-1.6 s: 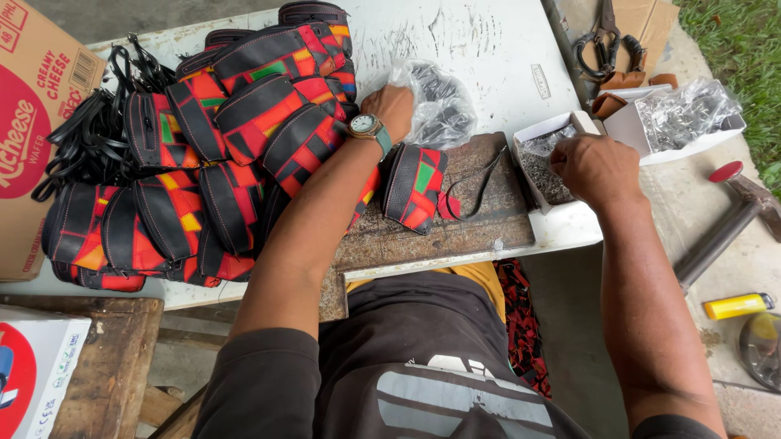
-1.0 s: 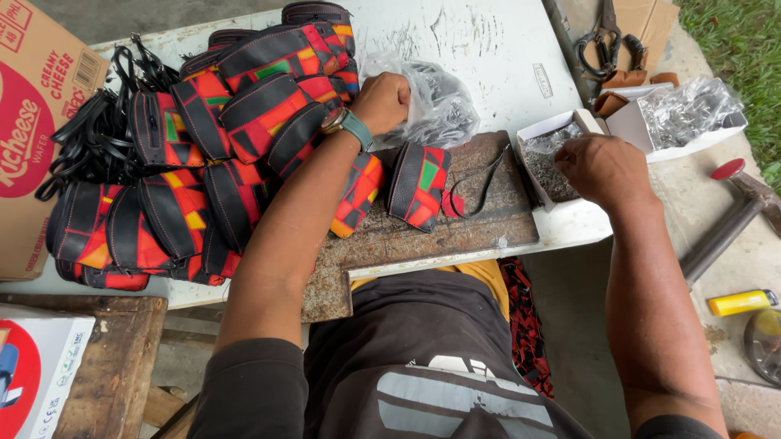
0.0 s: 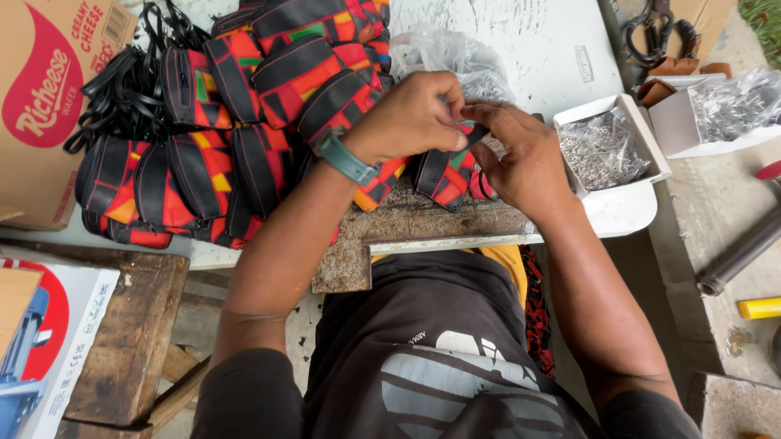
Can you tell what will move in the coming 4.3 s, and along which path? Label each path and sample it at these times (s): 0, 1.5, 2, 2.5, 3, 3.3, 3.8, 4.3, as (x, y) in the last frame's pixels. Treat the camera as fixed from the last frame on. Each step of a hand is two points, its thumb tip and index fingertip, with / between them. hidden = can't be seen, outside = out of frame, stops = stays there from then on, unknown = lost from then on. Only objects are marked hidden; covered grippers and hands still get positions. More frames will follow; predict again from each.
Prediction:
red and black patterned zip pouch: (444, 174) (461, 174) (467, 172) (466, 209) (469, 159) stops
thin black wrist strap loop with metal ring: (516, 173) (516, 173) (516, 173) (516, 173) (527, 181) (519, 170) (529, 224) (531, 206)
small black leather tab: (475, 132) (560, 173) (566, 171) (582, 187) (643, 170) (669, 169) (595, 181) (585, 173)
left hand: (459, 140)/(460, 118) (454, 227)/(444, 158) (456, 213)/(468, 168) (480, 172)/(475, 134) (587, 138)/(568, 128) (615, 128)/(617, 113) (550, 172)/(551, 158) (544, 172)/(544, 152)
right hand: (480, 147)/(483, 126) (545, 181)/(536, 174) (551, 178)/(541, 170) (567, 180)/(575, 176) (631, 165)/(638, 160) (656, 166)/(666, 159) (587, 182)/(591, 170) (571, 179)/(577, 168)

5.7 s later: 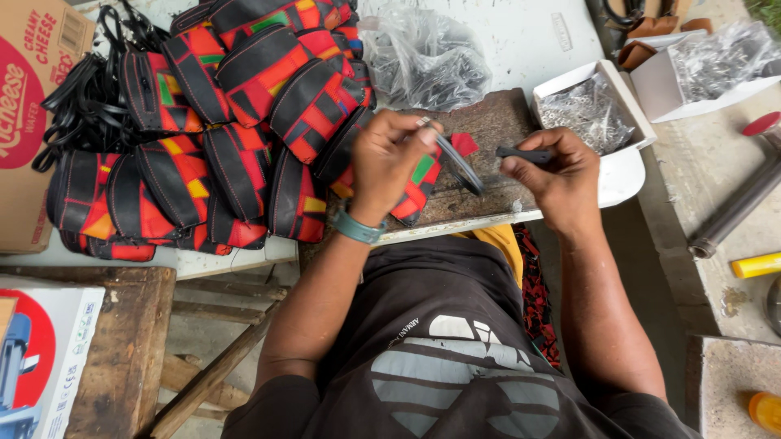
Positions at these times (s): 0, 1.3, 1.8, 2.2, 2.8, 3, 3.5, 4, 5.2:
red and black patterned zip pouch: (417, 185) (417, 185) (417, 185) (417, 185) (417, 185) (417, 185) (417, 185) (417, 185) (407, 166)
thin black wrist strap loop with metal ring: (456, 161) (487, 203) (486, 207) (480, 205) (474, 206) (462, 175) (451, 148) (394, 161) (385, 131)
small black leather tab: (524, 155) (492, 167) (494, 171) (512, 164) (518, 161) (516, 163) (509, 151) (459, 192) (426, 227)
left hand: (430, 134)/(419, 123) (478, 178)/(470, 160) (472, 178)/(466, 160) (458, 171)/(462, 146) (451, 150)/(434, 141) (441, 143)/(420, 145) (416, 100)/(395, 110) (386, 93)/(361, 94) (386, 79)/(364, 59)
right hand: (510, 159)/(520, 147) (494, 178)/(497, 163) (486, 188)/(493, 163) (504, 176)/(512, 161) (513, 174)/(523, 165) (513, 171)/(521, 164) (503, 158)/(509, 150) (455, 204)/(455, 190) (429, 242)/(418, 205)

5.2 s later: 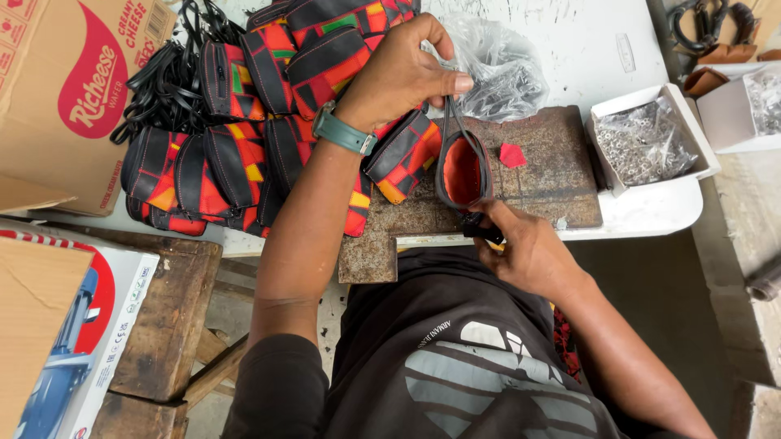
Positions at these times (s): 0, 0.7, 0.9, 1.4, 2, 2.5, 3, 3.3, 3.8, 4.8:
red and black patterned zip pouch: (464, 171) (471, 157) (473, 158) (492, 146) stops
thin black wrist strap loop with metal ring: (456, 132) (433, 256) (436, 263) (444, 244) (504, 239) (518, 242) (490, 223) (472, 217) (559, 228) (569, 203)
small black leather tab: (481, 229) (462, 209) (467, 209) (486, 206) (521, 206) (539, 207) (536, 185) (529, 176) (606, 199) (606, 189)
left hand: (463, 84)/(444, 64) (441, 206)/(430, 194) (444, 221)/(441, 206) (438, 205)/(442, 185) (488, 208)/(492, 188) (500, 207)/(507, 188) (482, 178)/(490, 167) (491, 159)/(500, 149) (548, 204)/(558, 186) (559, 200)/(562, 179)
right hand: (482, 244)/(476, 207) (466, 227)/(467, 187) (469, 227)/(472, 188) (480, 215)/(487, 194) (509, 216)/(514, 206) (519, 217)/(525, 205) (517, 191)/(525, 180) (514, 186)/(523, 175) (569, 206)/(581, 205) (582, 198)/(597, 188)

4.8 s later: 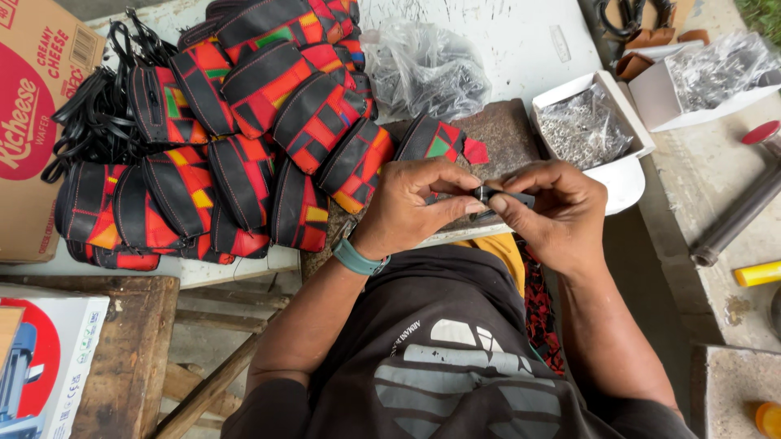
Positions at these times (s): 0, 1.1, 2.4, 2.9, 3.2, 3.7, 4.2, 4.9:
red and black patterned zip pouch: (431, 143) (431, 143) (431, 143) (427, 163) (422, 157) (433, 154) (443, 182) (436, 169)
thin black wrist strap loop with metal ring: (476, 210) (455, 206) (484, 210) (488, 192) stops
small black leather tab: (500, 195) (492, 196) (469, 193) (471, 135) (479, 128) stops
left hand: (474, 205)/(473, 183) (473, 210)/(471, 188) (478, 206)/(477, 186) (433, 125)/(413, 119) (416, 137)/(411, 118) (425, 166)/(426, 150) (445, 166)/(451, 155) (440, 178)/(447, 125)
right hand: (496, 201)/(508, 189) (495, 196)/(504, 184) (492, 191)/(493, 185) (482, 139)/(490, 137) (501, 132)/(505, 123) (577, 129)/(576, 129) (593, 124)/(589, 117) (488, 162)/(489, 157)

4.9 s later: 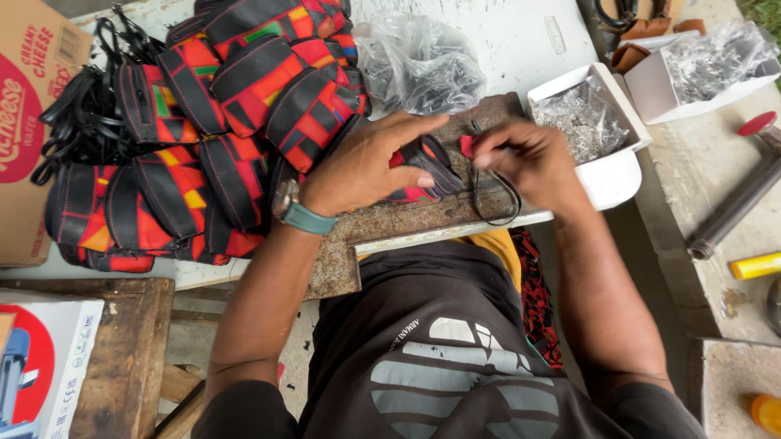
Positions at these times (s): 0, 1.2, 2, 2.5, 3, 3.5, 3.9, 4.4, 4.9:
red and black patterned zip pouch: (427, 168) (432, 177) (370, 193) (382, 176) (429, 164) (425, 165) (427, 164) (426, 175) (458, 230)
left hand: (430, 180)/(436, 124) (433, 176)/(422, 161) (376, 193)/(365, 172) (390, 172)/(367, 154) (429, 155)/(411, 141) (433, 159)/(411, 142) (434, 160)/(408, 146) (381, 173)/(377, 143) (460, 206)/(416, 209)
right hand: (481, 162)/(481, 156) (464, 172)/(478, 148) (411, 134)/(410, 124) (446, 141)/(448, 136) (454, 169)/(464, 151) (449, 166)/(473, 150) (453, 179)/(469, 152) (453, 181)/(472, 156) (459, 193)/(462, 165)

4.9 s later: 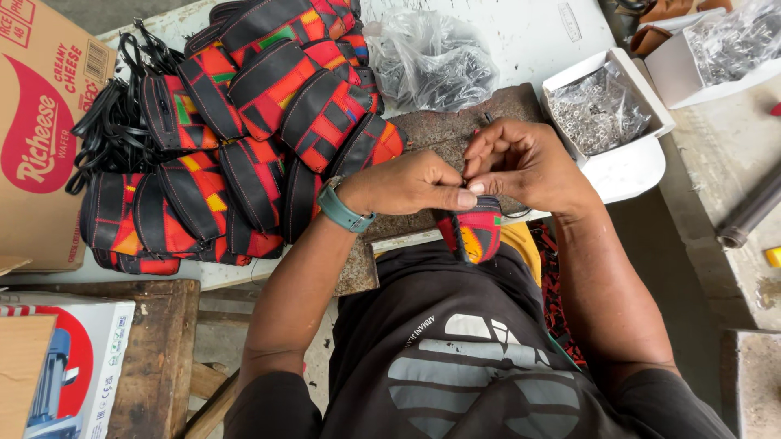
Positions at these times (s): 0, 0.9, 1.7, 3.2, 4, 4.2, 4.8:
red and black patterned zip pouch: (470, 223) (420, 145) (438, 130) (420, 118) (438, 132) (437, 127) (447, 127)
thin black wrist strap loop with metal ring: hidden (526, 180) (519, 176) (463, 174) (471, 184) (467, 173) (447, 198)
small black leather tab: (486, 119) (494, 113) (523, 121) (527, 123) (520, 129) (514, 122) (482, 140)
left hand: (471, 199)/(428, 204) (404, 158)/(411, 147) (439, 149)/(437, 134) (418, 136)/(415, 120) (427, 137)/(426, 128) (426, 132)/(425, 123) (433, 127)/(437, 122)
right hand: (471, 186)/(472, 158) (485, 129)/(487, 115) (532, 109)/(528, 98) (534, 121)/(533, 119) (531, 125)/(524, 117) (520, 117)/(521, 112) (489, 134)/(484, 127)

